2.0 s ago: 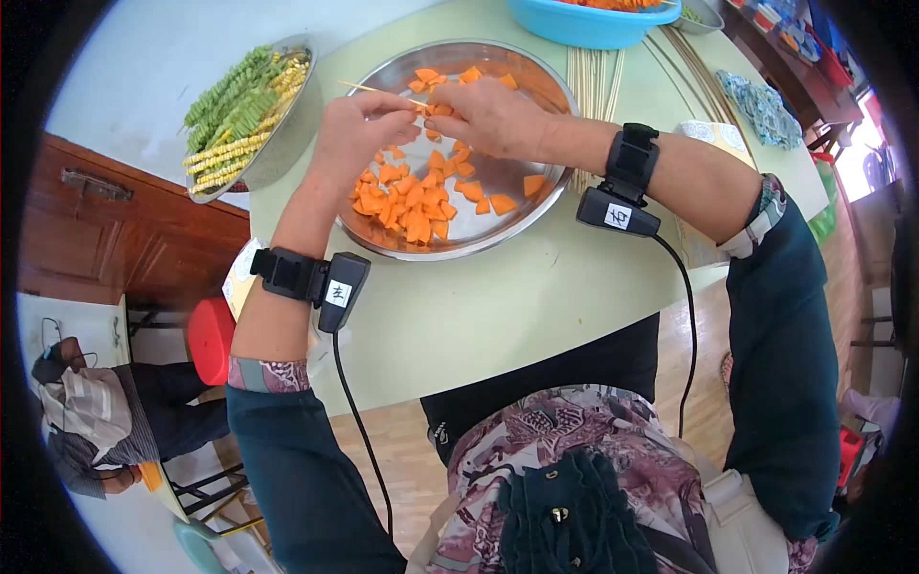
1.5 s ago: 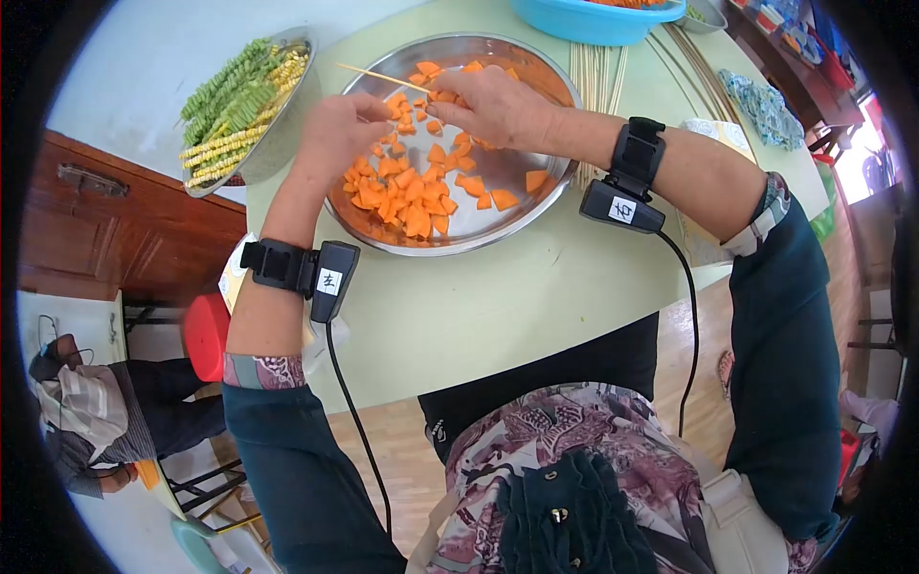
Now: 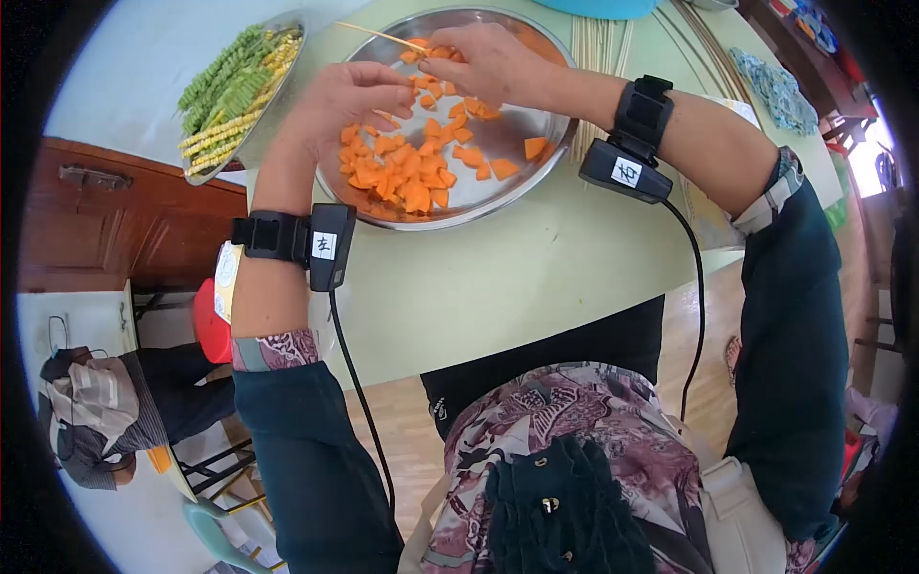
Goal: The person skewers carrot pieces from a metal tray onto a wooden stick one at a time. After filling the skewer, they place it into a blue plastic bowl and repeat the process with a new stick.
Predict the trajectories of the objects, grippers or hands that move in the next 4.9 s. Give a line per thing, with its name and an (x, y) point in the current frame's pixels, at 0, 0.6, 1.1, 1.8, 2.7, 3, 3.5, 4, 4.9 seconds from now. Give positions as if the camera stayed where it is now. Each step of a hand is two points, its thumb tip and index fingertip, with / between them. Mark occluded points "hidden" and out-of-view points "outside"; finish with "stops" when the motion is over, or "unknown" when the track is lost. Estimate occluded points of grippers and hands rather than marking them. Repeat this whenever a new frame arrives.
wooden skewer with carrot pieces: (428, 52) (424, 50) (424, 47) outside (383, 37) (385, 31) (380, 47) (380, 43) (364, 58)
carrot piece: hidden hidden hidden hidden hidden (382, 60) (364, 59) (372, 71) (255, 56)
left hand: (408, 88)/(411, 87) (450, 165)/(456, 146) (457, 165)/(460, 147) (433, 140)/(433, 123) (407, 89)/(406, 80) (378, 65)/(381, 59) (364, 65)/(362, 54) (368, 72)/(373, 61) (255, 63)/(253, 57)
right hand: (423, 66)/(431, 57) (420, 64)/(426, 51) (421, 62)/(432, 58) outside (372, 48)/(384, 50) (374, 44)/(385, 51) (375, 60)/(386, 66) (376, 56)/(388, 61) (368, 70)/(349, 55)

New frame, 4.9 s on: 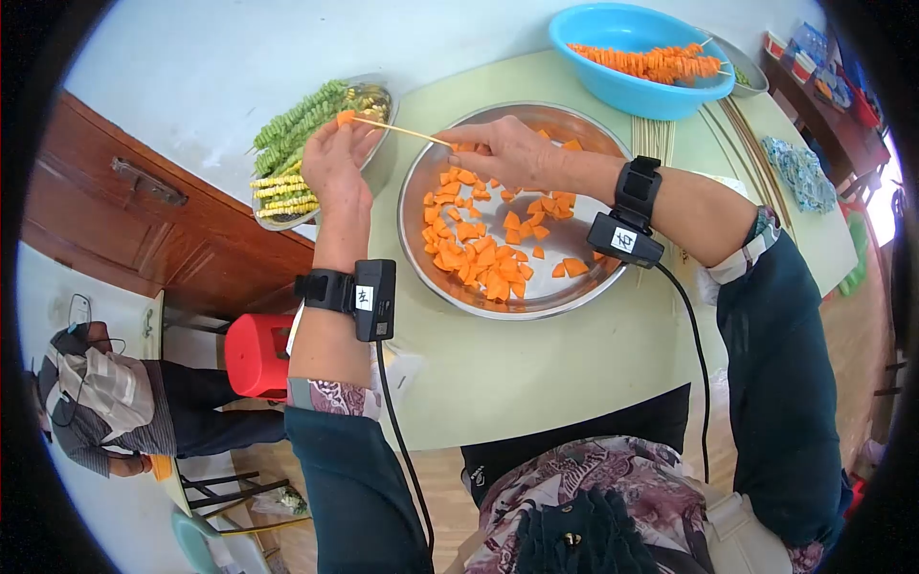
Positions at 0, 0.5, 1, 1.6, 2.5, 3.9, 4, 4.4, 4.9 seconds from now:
carrot piece: (346, 118) (349, 115) (349, 114) (349, 116) (352, 111) (464, 144) (463, 144) (449, 134) (457, 137)
left hand: (346, 126)/(342, 118) (350, 118)/(345, 115) (350, 120)/(347, 115) (350, 123)/(349, 116) (351, 116)/(353, 109) (457, 139)/(461, 156) (452, 136)/(458, 151) (429, 134)/(436, 131) (439, 141)/(446, 137)
right hand: (455, 158)/(436, 138) (456, 158)/(438, 138) (457, 159)/(440, 139) (455, 162)/(446, 145) (452, 163)/(441, 155) (452, 161)/(447, 146) (451, 159)/(446, 150) (450, 145)/(447, 136) (459, 148)/(464, 151)

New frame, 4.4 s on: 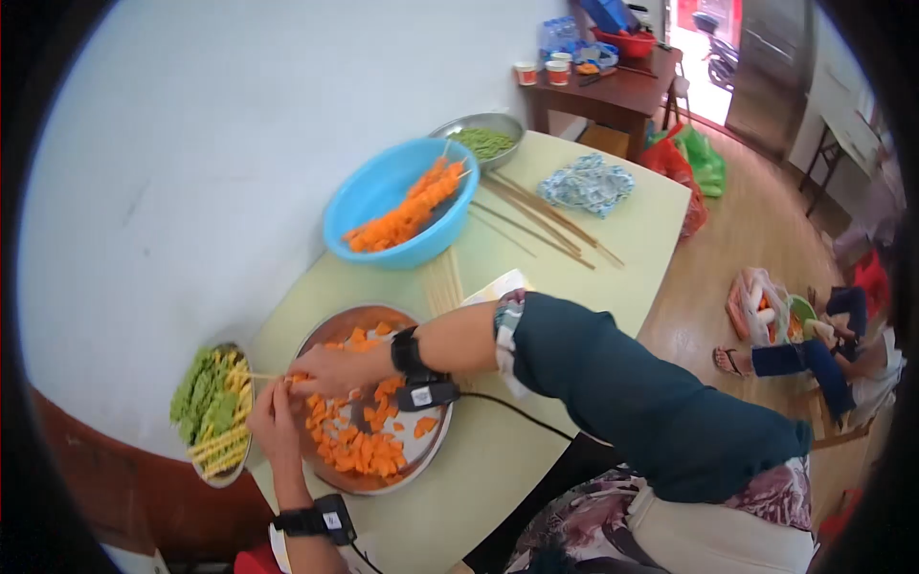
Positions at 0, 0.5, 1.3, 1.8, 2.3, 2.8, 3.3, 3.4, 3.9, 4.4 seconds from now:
wooden skewer with carrot pieces: (294, 377) (297, 378) (313, 368) (309, 372) (315, 364) (312, 362) (317, 356) (318, 357) (322, 361) (313, 349)
carrot piece: (292, 379) (297, 378) (315, 369) (310, 373) (315, 364) (314, 363) (316, 357) (317, 358) (321, 361) (312, 349)
left hand: (279, 387)/(283, 379) (288, 388)/(292, 379) (332, 415)/(326, 398) (316, 407)/(314, 393) (326, 412)/(324, 396) (327, 410)/(323, 396) (330, 409)/(324, 396) (326, 409)/(323, 396) (364, 467)/(366, 464) (370, 420)/(368, 395)
right hand: (295, 390)/(292, 379) (303, 388)/(309, 383) (318, 385)/(315, 366) (313, 387)/(312, 370) (320, 376)/(315, 362) (319, 378)/(320, 363) (323, 374)/(330, 367) (325, 374)/(333, 366) (329, 376)/(332, 366) (318, 366)/(318, 352)

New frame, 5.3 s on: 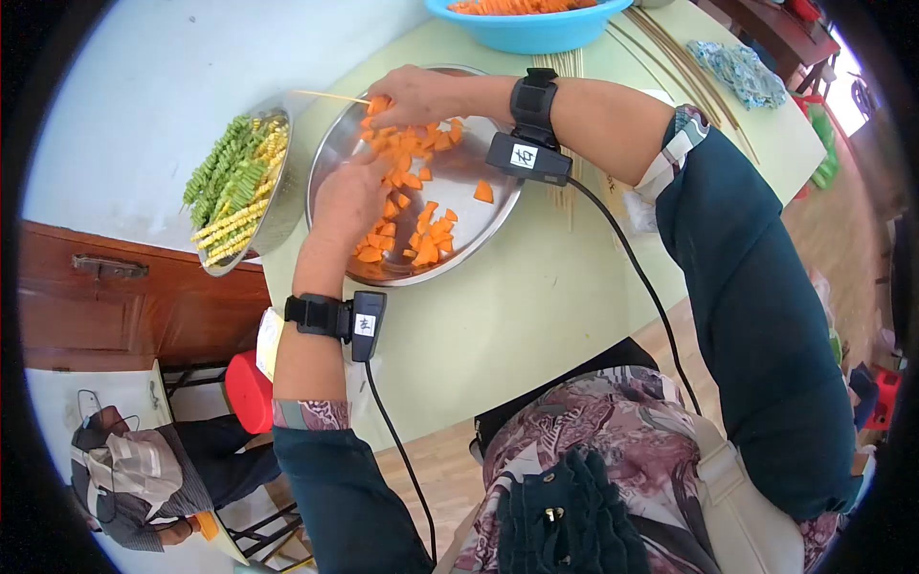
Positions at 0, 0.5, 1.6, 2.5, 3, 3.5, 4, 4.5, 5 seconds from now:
wooden skewer with carrot pieces: (376, 103) (373, 100) (367, 129) (351, 146) (350, 146) (345, 148) (349, 146) stops
carrot piece: (375, 105) (372, 101) (369, 131) hidden hidden hidden hidden hidden hidden
carrot piece: hidden hidden (310, 143) (290, 141) (282, 142) (278, 144) (277, 143) (280, 143) (288, 143)
left hand: (386, 192)/(395, 164) (355, 220)/(354, 204) (307, 151)/(311, 146) (286, 147)/(292, 143) (281, 147)/(284, 141) (277, 150)/(278, 143) (277, 149)/(278, 140) (281, 150)/(281, 139) (288, 147)/(291, 137)
right hand: (371, 127)/(383, 115) (371, 122)/(372, 105) (371, 147)/(365, 143) (355, 152)/(344, 162) (359, 149)/(317, 139) (355, 148)/(326, 151) (352, 149)/(322, 144) (357, 148)/(335, 153) (357, 153)/(331, 151)

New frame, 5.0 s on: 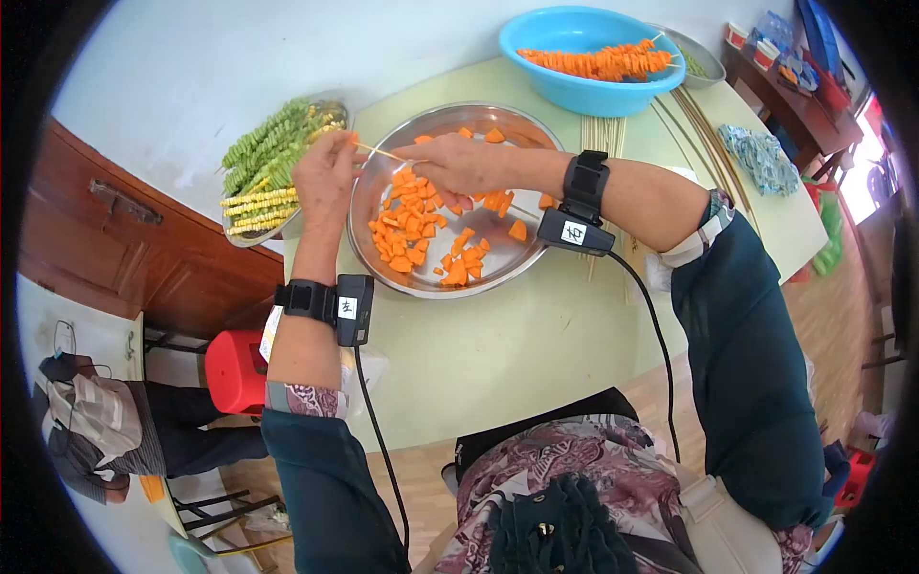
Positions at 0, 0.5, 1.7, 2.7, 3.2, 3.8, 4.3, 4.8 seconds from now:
wooden skewer with carrot pieces: (415, 165) (415, 163) (427, 165) (426, 128) (437, 130) (433, 138) (434, 139) (433, 131)
carrot piece: (352, 139) (378, 144) (374, 149) (421, 127) (434, 131) hidden hidden hidden
left hand: (351, 143)/(356, 134) (376, 152)/(380, 141) (370, 153)/(373, 143) (422, 214)/(426, 182) (398, 213)/(401, 196) (429, 185)/(432, 166) (447, 212)/(450, 202) (383, 157)/(384, 155)
right hand: (420, 168)/(392, 158) (419, 171)/(397, 152) (438, 185)/(410, 131) (415, 149)/(418, 130) (436, 153)/(436, 137) (440, 151)/(425, 139) (436, 157)/(425, 140) (437, 148)/(422, 129)

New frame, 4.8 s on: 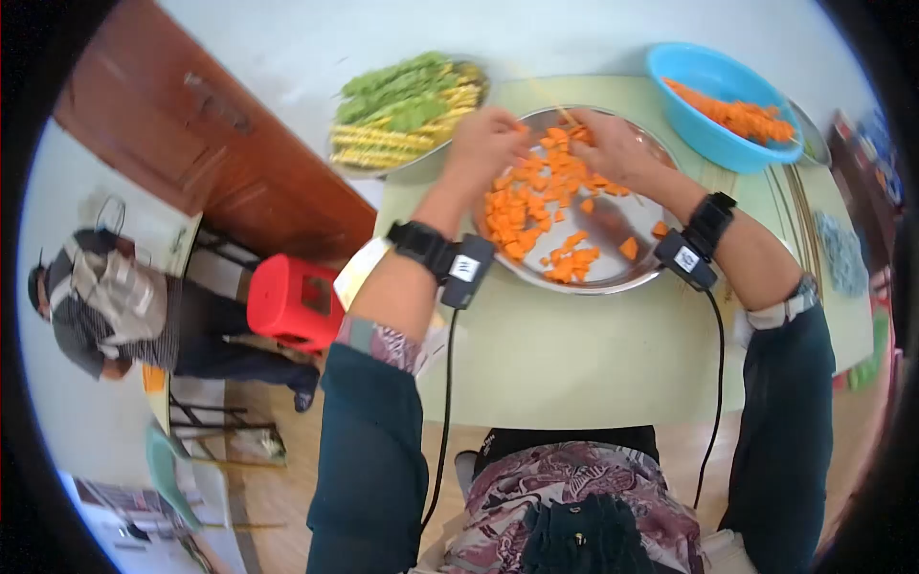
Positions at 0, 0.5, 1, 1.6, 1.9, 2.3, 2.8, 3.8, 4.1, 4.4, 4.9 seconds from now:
wooden skewer with carrot pieces: (577, 128) (555, 142) (557, 145) (556, 146) (552, 149) (552, 151) (554, 152) (562, 129) (578, 118) (578, 114) (574, 121)
carrot piece: (520, 128) (480, 91) (475, 93) (484, 97) (484, 98) (485, 102) (491, 106) (553, 127) hidden hidden hidden
left hand: (524, 136)/(524, 134) (485, 99)/(479, 91) (476, 98)/(472, 92) (481, 101)/(486, 95) (481, 105)/(481, 97) (483, 107)/(485, 100) (487, 110)/(489, 101) (549, 131)/(554, 117) (533, 132)/(533, 120) (516, 154)/(521, 144) (562, 194)/(574, 183)
right hand: (577, 145)/(567, 122) (552, 150)/(550, 147) (558, 151)/(556, 150) (558, 153)/(561, 158) (560, 158)/(554, 168) (558, 158)/(555, 172) (560, 164)/(560, 171) (570, 140)/(563, 152) (581, 128)/(573, 140) (579, 123)/(574, 133) (575, 129)/(579, 140)

